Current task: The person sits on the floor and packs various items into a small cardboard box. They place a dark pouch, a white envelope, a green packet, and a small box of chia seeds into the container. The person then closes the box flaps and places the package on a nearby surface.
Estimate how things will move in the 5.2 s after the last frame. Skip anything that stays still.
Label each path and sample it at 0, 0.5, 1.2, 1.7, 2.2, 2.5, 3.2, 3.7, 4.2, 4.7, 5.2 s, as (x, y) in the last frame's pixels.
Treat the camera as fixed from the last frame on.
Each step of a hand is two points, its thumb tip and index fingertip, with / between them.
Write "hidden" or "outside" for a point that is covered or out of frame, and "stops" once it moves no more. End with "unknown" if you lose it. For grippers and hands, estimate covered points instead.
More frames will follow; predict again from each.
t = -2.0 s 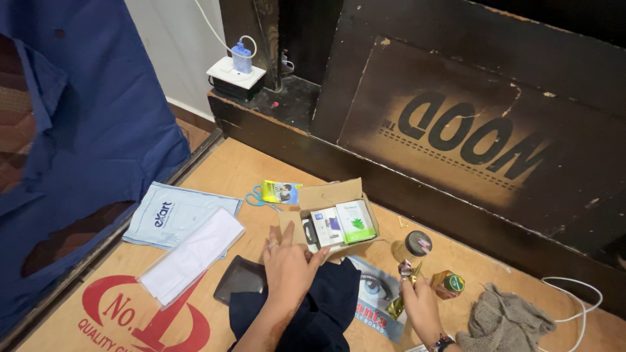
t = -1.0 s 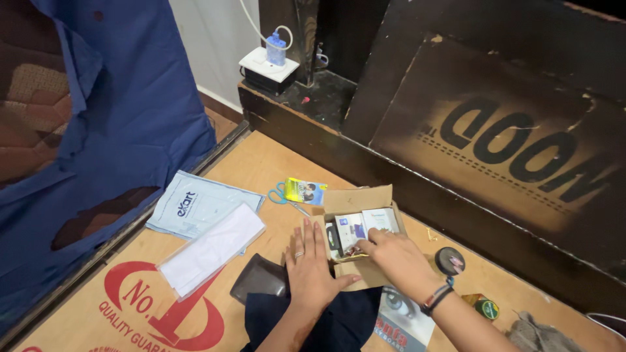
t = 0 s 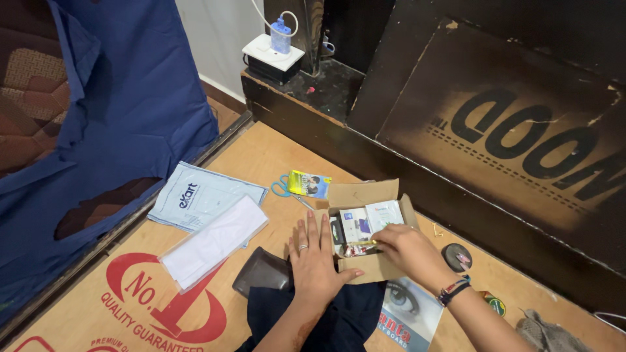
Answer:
gold foil henna cone: (364, 244) (358, 251) (400, 211) (391, 224) (397, 235) (439, 224) (441, 246) (451, 292) (414, 312) (428, 333) (427, 332)
silver and red foil cone: (356, 251) (350, 252) (368, 246) (365, 250) (369, 251) (385, 246) (375, 252) (439, 290) (411, 320) (419, 336) (412, 330)
white and green sachets: (384, 217) (377, 219) (371, 225) stops
left hand: (361, 275)/(321, 215) (361, 275)/(323, 215) (360, 263)/(356, 250) (358, 254)/(351, 247) (364, 260)/(356, 246) (373, 256)/(373, 237) (366, 253)/(357, 243) (427, 277)/(424, 270) (419, 334)/(412, 336) (425, 320)/(420, 313) (418, 298)/(419, 297)
right hand: (380, 249)/(375, 240) (382, 254)/(374, 248) (400, 213)/(400, 212) (392, 231)/(394, 221) (396, 246)/(396, 236) (421, 230)/(418, 226) (425, 249)/(422, 246) (439, 279)/(427, 272) (417, 316)/(410, 323) (472, 268)/(479, 264) (465, 263)/(469, 258)

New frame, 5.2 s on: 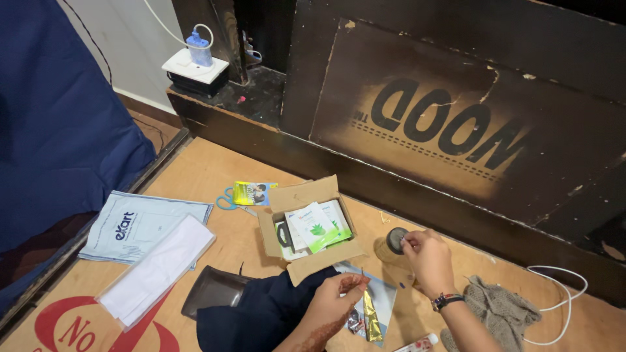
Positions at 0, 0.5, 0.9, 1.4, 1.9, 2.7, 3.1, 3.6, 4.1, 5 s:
tiny pink trinket: (404, 242) (382, 261) (360, 278) (347, 275) (334, 287) hidden hidden hidden hidden hidden
left hand: (364, 286)/(366, 284) (359, 272)/(369, 272) (356, 256)/(376, 258) (319, 243)/(363, 248) (329, 261)/(344, 259) (283, 213)/(302, 220) (278, 213)/(301, 219) (306, 223)/(317, 223) (375, 234)/(375, 213) (358, 151)/(356, 139)
right hand: (404, 244)/(408, 238) (404, 246)/(396, 244) (398, 254)/(390, 249) (408, 274)/(406, 274) (368, 272)/(370, 267) (352, 258)/(352, 251) (359, 256)/(359, 248) (379, 245)/(377, 236) (466, 210)/(462, 199) (396, 212)/(392, 212)

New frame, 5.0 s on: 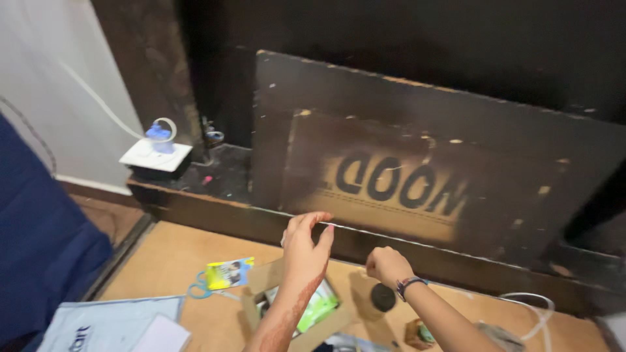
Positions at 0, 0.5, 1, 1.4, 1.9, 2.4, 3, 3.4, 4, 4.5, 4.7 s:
left hand: (332, 227)/(328, 215) (262, 235)/(263, 229) (256, 231)/(258, 225) (300, 241)/(303, 233) (446, 330)/(446, 316) outside outside/(472, 345) (440, 248)/(444, 237) (353, 275)/(352, 263) (338, 290)/(339, 274) (367, 305)/(368, 288)
right hand: (375, 270)/(371, 270) (350, 272)/(358, 272) (342, 257)/(342, 253) (302, 310)/(299, 308) (460, 326)/(465, 326) outside (525, 350)/(525, 349) (493, 278)/(492, 276) (427, 250)/(434, 250) (378, 278)/(391, 276) (461, 289)/(472, 289)

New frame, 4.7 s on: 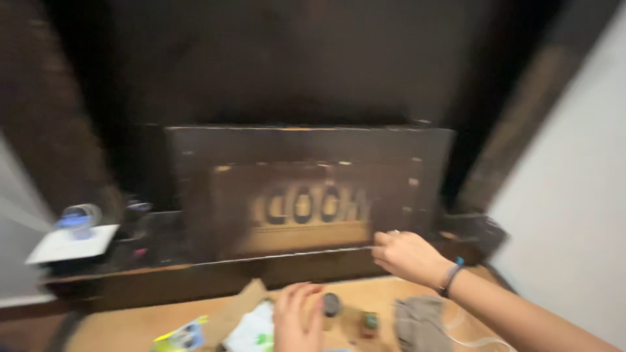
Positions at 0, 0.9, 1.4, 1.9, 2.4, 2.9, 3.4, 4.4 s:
left hand: (319, 301)/(317, 287) outside outside outside outside outside outside outside
right hand: (378, 262)/(384, 260) outside outside outside outside outside outside outside

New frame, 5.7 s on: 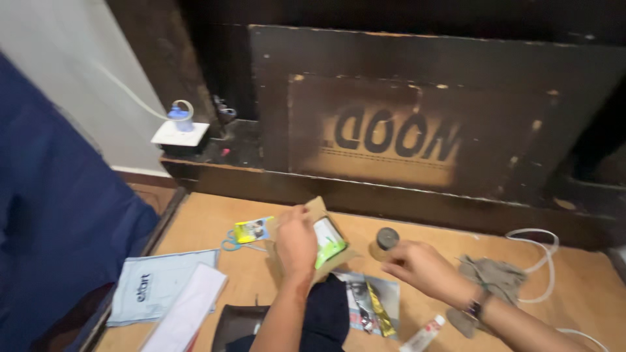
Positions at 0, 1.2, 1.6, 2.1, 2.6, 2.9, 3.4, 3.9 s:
left hand: (310, 219)/(307, 211) (284, 246)/(285, 241) (295, 259)/(289, 236) (305, 251)/(299, 241) (308, 244)/(299, 238) (324, 273)/(305, 239) (324, 273)/(308, 222) (323, 263)/(315, 213)
right hand: (386, 270)/(390, 266) (343, 227)/(342, 214) (340, 247)/(337, 234) (342, 270)/(334, 237) (329, 240)/(340, 219) (326, 239)/(329, 222) (325, 253)/(327, 225) (331, 259)/(332, 218)

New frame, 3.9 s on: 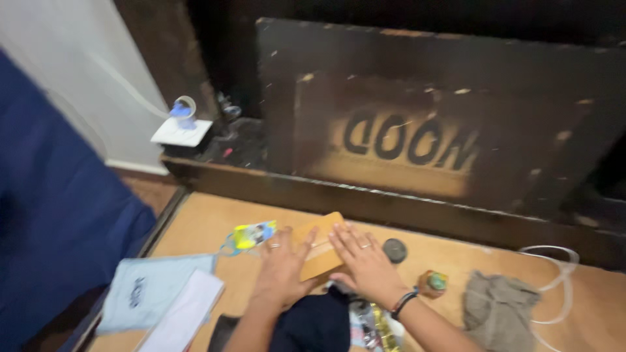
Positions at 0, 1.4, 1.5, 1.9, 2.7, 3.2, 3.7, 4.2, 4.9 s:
small cardboard box: (319, 246) outside outside outside outside outside outside outside (623, 161)
left hand: (321, 279)/(313, 225) (608, 262)/outside (584, 257)/outside (540, 250)/(593, 233) (546, 255)/(592, 237) (528, 260)/(560, 241) (528, 261)/(561, 243) (521, 260)/(553, 240) (525, 264)/(562, 245)
right hand: (330, 276)/(332, 232) outside outside (609, 206)/outside (604, 182)/(612, 154) (602, 187)/(618, 162) (604, 175)/(625, 156) (602, 186)/(609, 164) (610, 192)/(601, 163)

